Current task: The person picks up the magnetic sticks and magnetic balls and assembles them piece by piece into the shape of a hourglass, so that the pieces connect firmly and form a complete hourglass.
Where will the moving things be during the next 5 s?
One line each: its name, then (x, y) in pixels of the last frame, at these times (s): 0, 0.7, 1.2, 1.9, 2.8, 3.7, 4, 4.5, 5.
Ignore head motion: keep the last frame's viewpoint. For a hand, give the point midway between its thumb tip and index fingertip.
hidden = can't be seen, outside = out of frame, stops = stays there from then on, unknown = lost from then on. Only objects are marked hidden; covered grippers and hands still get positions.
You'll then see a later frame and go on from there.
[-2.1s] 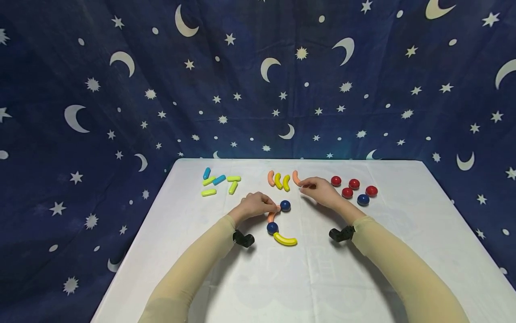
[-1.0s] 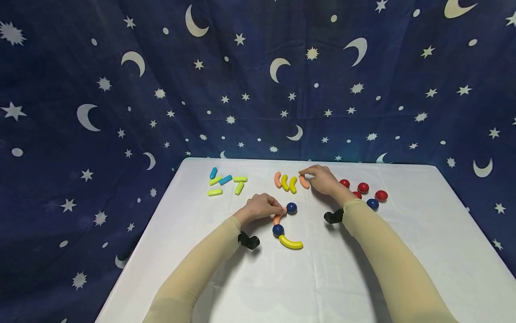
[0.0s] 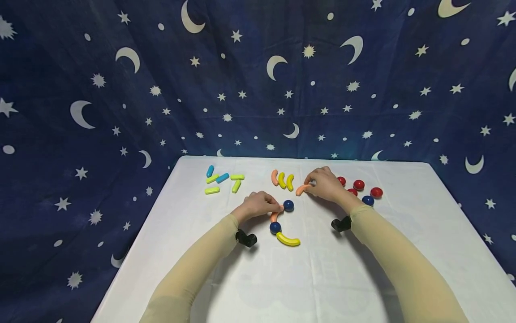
dark blue magnetic ball: (276, 228) (276, 228) (276, 228) (276, 228) (276, 228) (276, 228) (275, 229) (274, 239) (274, 243)
pink curved magnetic stick: (275, 215) (275, 215) (275, 215) (275, 215) (275, 215) (274, 215) (274, 216) (268, 225) (266, 228)
dark blue magnetic ball: (288, 205) (288, 205) (288, 205) (288, 205) (288, 205) (288, 206) (287, 206) (277, 212) (273, 215)
pink curved magnetic stick: (302, 188) (302, 192) (305, 196) (306, 201) (303, 205) (303, 205) (302, 206) (291, 207) (288, 208)
right hand: (306, 189) (306, 193) (309, 199) (310, 204) (308, 208) (307, 209) (305, 209) (293, 208) (292, 210)

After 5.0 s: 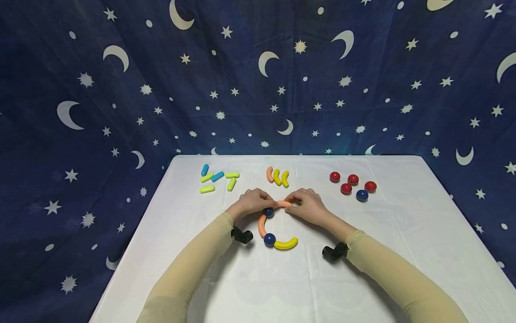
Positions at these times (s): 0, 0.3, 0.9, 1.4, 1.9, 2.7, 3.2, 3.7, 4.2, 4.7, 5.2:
right hand: (287, 207) (284, 205) (314, 191) (355, 179) (382, 180) (394, 184) (390, 184) (380, 184) stops

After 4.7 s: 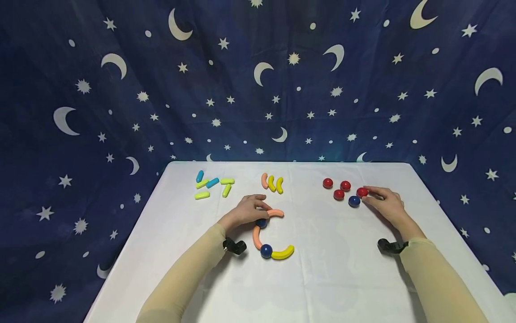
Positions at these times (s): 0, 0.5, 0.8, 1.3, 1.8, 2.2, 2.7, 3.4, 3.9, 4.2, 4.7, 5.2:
red magnetic ball: (362, 192) (362, 193) (365, 192) (369, 189) (352, 181) (313, 199) (293, 215) (290, 217) stops

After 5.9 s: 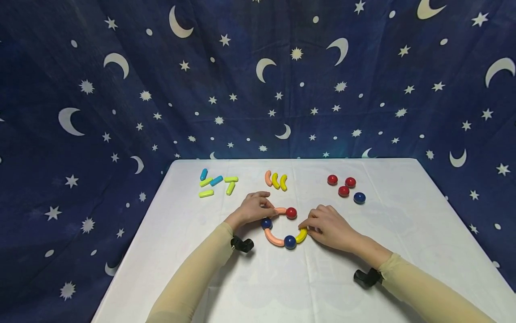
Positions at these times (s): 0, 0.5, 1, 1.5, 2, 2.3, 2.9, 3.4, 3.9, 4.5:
yellow curved magnetic stick: (302, 236) (307, 227) (308, 221) (308, 215) (305, 215) (304, 214) (303, 214) (304, 214) (304, 216) (313, 225)
dark blue magnetic ball: (290, 241) (298, 238) (306, 235) (311, 229) (310, 229) (310, 229) (309, 230) (309, 230) (309, 232) (302, 239)
pink curved magnetic stick: (273, 240) (281, 241) (291, 243) (299, 240) (298, 240) (297, 239) (297, 239) (296, 240) (296, 241) (285, 234)
dark blue magnetic ball: (266, 223) (270, 226) (276, 234) (282, 235) (281, 234) (280, 234) (280, 234) (279, 233) (280, 233) (281, 218)
pink curved magnetic stick: (277, 211) (277, 213) (277, 218) (278, 219) (277, 218) (277, 218) (277, 218) (278, 216) (279, 218) (292, 210)
red magnetic ball: (291, 213) (291, 211) (290, 211) (288, 209) (288, 209) (288, 209) (289, 210) (288, 209) (290, 210) (307, 213)
right hand: (306, 232) (311, 224) (311, 221) (310, 215) (307, 214) (306, 215) (305, 215) (306, 214) (309, 219) (312, 226)

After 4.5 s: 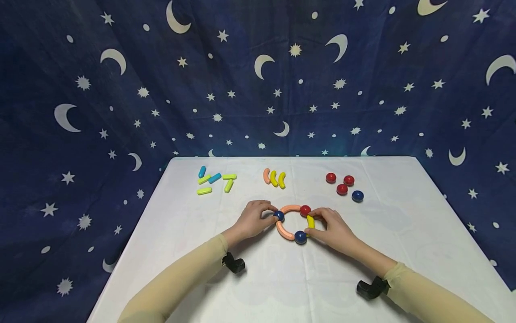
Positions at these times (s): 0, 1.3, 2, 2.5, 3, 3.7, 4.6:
dark blue magnetic ball: (300, 237) (285, 231) stops
pink curved magnetic stick: (283, 232) (274, 219) stops
dark blue magnetic ball: (279, 216) (278, 205) stops
lime green short magnetic stick: (204, 190) (204, 190) (204, 190) (204, 191) (205, 191) (244, 191) (276, 195)
left hand: (279, 216) (277, 200) (219, 184) (206, 189) (206, 192) (246, 193) (278, 196)
right hand: (310, 224) (308, 213) stops

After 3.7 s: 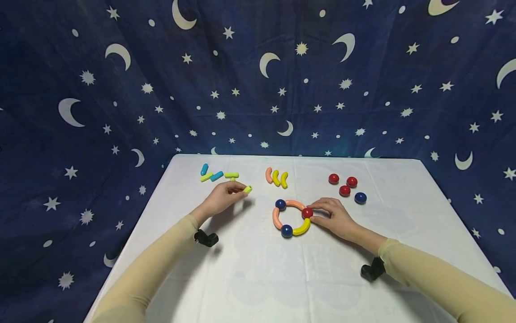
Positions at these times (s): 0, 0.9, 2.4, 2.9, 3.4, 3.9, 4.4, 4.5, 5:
lime green short magnetic stick: (246, 190) (279, 195) stops
left hand: (249, 192) (281, 196) (282, 197) (284, 197) (283, 197) (274, 190) (240, 174) (232, 172) (209, 167)

